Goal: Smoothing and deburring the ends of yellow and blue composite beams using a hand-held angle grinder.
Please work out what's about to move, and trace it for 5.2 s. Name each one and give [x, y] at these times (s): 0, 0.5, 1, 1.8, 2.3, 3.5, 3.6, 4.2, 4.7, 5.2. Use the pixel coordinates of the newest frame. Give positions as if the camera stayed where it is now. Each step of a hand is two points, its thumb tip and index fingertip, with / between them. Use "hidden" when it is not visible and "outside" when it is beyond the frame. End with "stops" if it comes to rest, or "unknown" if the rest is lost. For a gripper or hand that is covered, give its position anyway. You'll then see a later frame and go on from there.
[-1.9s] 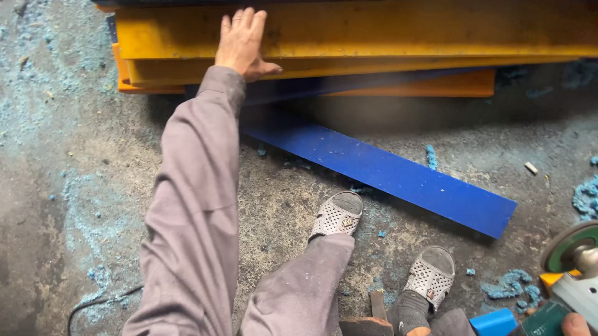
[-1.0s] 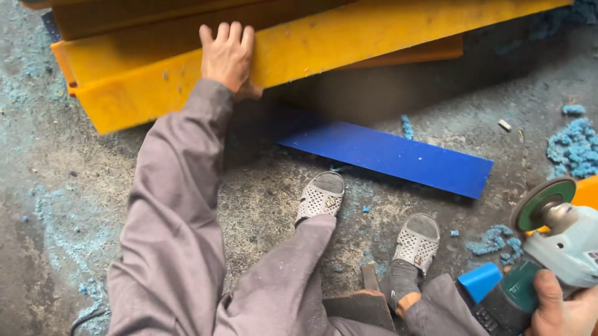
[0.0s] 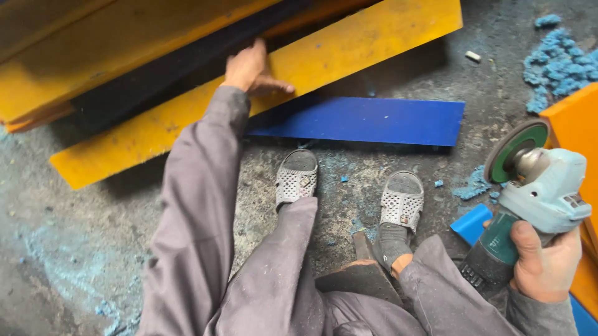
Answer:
long yellow composite beam: [266, 84] [247, 119] [257, 131] [257, 157] [252, 160] [253, 140] [240, 123] [223, 146] [269, 142] [276, 134]
teal angle grinder with green disc: [523, 210] [515, 212] [492, 216] [420, 171] [432, 171] [441, 177] [455, 169] [476, 183] [470, 155] [323, 155]
left hand: [288, 91]/[258, 50] [244, 137]/[232, 119] [294, 135]/[283, 119] [264, 170]/[258, 152] [257, 173]/[248, 156] [268, 151]/[257, 134] [277, 126]/[266, 109] [193, 169]/[184, 156] [257, 163]/[251, 151] [254, 169]/[247, 152]
right hand: [518, 221]/[534, 197] [512, 228]/[525, 200] [500, 227]/[487, 205] [428, 176]/[411, 151] [435, 177]/[414, 142] [438, 178]/[427, 161] [451, 177]/[438, 160] [465, 193]/[469, 167] [436, 177]/[488, 138] [329, 183]/[346, 141]

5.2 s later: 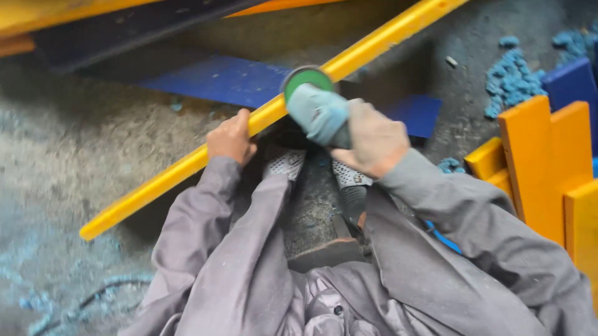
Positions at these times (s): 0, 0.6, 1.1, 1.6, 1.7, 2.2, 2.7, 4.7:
long yellow composite beam: [276, 109] [284, 117] [282, 111] [291, 105] [291, 105] [290, 102] [291, 103] [294, 106]
teal angle grinder with green disc: [332, 123] [543, 36] [347, 120] [509, 55] [559, 35] [393, 73] [546, 34] [549, 75]
right hand: [336, 152]/[356, 110] [503, 57]/[569, 25] [350, 143]/[368, 101] unknown

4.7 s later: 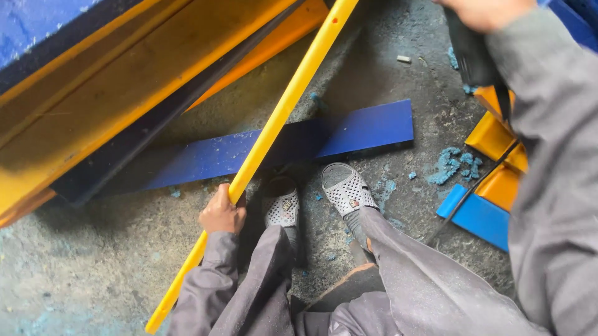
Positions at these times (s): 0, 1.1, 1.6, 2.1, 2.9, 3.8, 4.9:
long yellow composite beam: [257, 154] [277, 103] [257, 112] [268, 96] [263, 104] [261, 110] [236, 142]
teal angle grinder with green disc: [470, 42] [420, 93] [411, 22] [288, 131] [384, 26] [412, 10] [247, 171]
left hand: [241, 196]/[229, 191] [180, 228]/[172, 211] [180, 205]/[169, 200] [178, 213]/[173, 203] [179, 215]/[172, 204] [192, 203]/[179, 192] [179, 234]/[160, 221]
right hand: outside [397, 100]/[416, 66] [398, 34]/outside [281, 155]/[294, 115] [380, 44]/[406, 11] [396, 34]/outside [249, 190]/[245, 154]

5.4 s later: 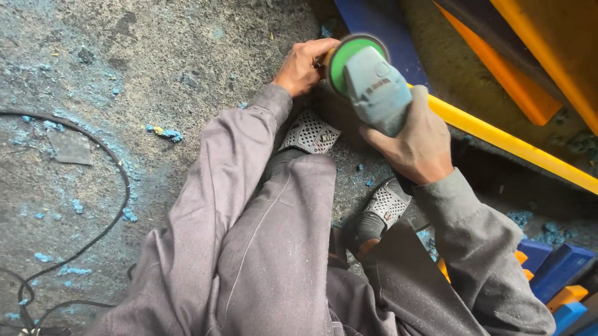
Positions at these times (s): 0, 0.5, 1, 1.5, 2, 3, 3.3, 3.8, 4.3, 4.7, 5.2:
long yellow composite beam: [472, 125] [472, 126] [474, 121] [481, 127] [463, 128] [475, 134] [480, 138] [469, 147] [403, 97] [343, 47] [410, 89]
teal angle grinder with green disc: [388, 110] [398, 123] [475, 163] [409, 128] [452, 170] [498, 205] [488, 228] [466, 263] [462, 266] [455, 268] [454, 266]
left hand: [325, 66]/[345, 44] [320, 71]/[344, 47] [327, 77]/[340, 54] [335, 69]/[348, 48] [319, 73]/[338, 52] [331, 78]/[340, 52] [335, 78]/[345, 47] [390, 128]/[420, 102] [275, 23]/[297, 11] outside [395, 103]/[414, 80]
right hand: [363, 132]/[407, 100] [374, 139]/[419, 115] [446, 165]/[486, 153] [388, 147]/[434, 123] [424, 173]/[464, 169] [480, 204]/[507, 209] [479, 233]/[493, 225] [464, 259]/[476, 258] [456, 263]/[465, 260] [456, 265]/[463, 262] [454, 264]/[460, 260]

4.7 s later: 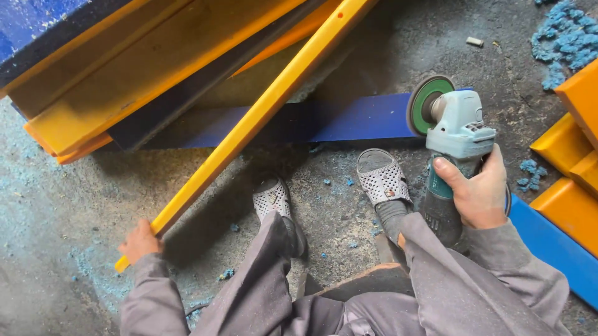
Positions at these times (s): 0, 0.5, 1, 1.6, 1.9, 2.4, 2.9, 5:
long yellow composite beam: [254, 119] [253, 126] [262, 117] [215, 185] [216, 198] [221, 204] [229, 196] hidden
teal angle grinder with green disc: [453, 159] [450, 158] [447, 163] [430, 159] [395, 161] [371, 170] [381, 171] [438, 122]
left hand: [158, 238]/[149, 225] [261, 139]/[244, 123] [275, 123]/[257, 107] [254, 170]/[243, 151] [262, 178]/[253, 162] [257, 193]/[249, 176] [259, 190]/[247, 173] unknown
right hand: [438, 162]/[464, 139] [434, 163]/[460, 140] [432, 167]/[457, 145] [424, 162]/[436, 128] [391, 173]/[388, 133] [360, 190]/[356, 148] [370, 190]/[364, 148] [450, 110]/[426, 123]

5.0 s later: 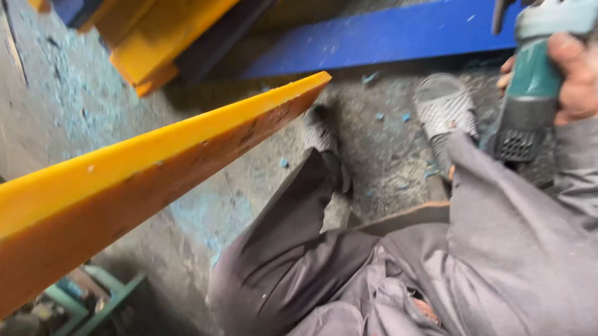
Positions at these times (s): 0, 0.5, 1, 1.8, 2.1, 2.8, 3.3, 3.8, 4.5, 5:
long yellow composite beam: hidden hidden hidden [229, 118] [241, 133] [242, 142] [255, 138] [255, 140] [257, 142] [264, 142]
teal angle grinder with green disc: [540, 65] [552, 97] [591, 95] [564, 96] [529, 97] [501, 106] [433, 104] [421, 105] [422, 110] [434, 104]
right hand: [560, 46]/[521, 69] [578, 89]/[547, 83] outside/[573, 83] [580, 89]/[543, 117] [541, 86]/[525, 87] [496, 104]/[493, 89] [418, 126]/[420, 76] [401, 124]/[403, 81] [402, 128]/[406, 85] [414, 121]/[420, 77]

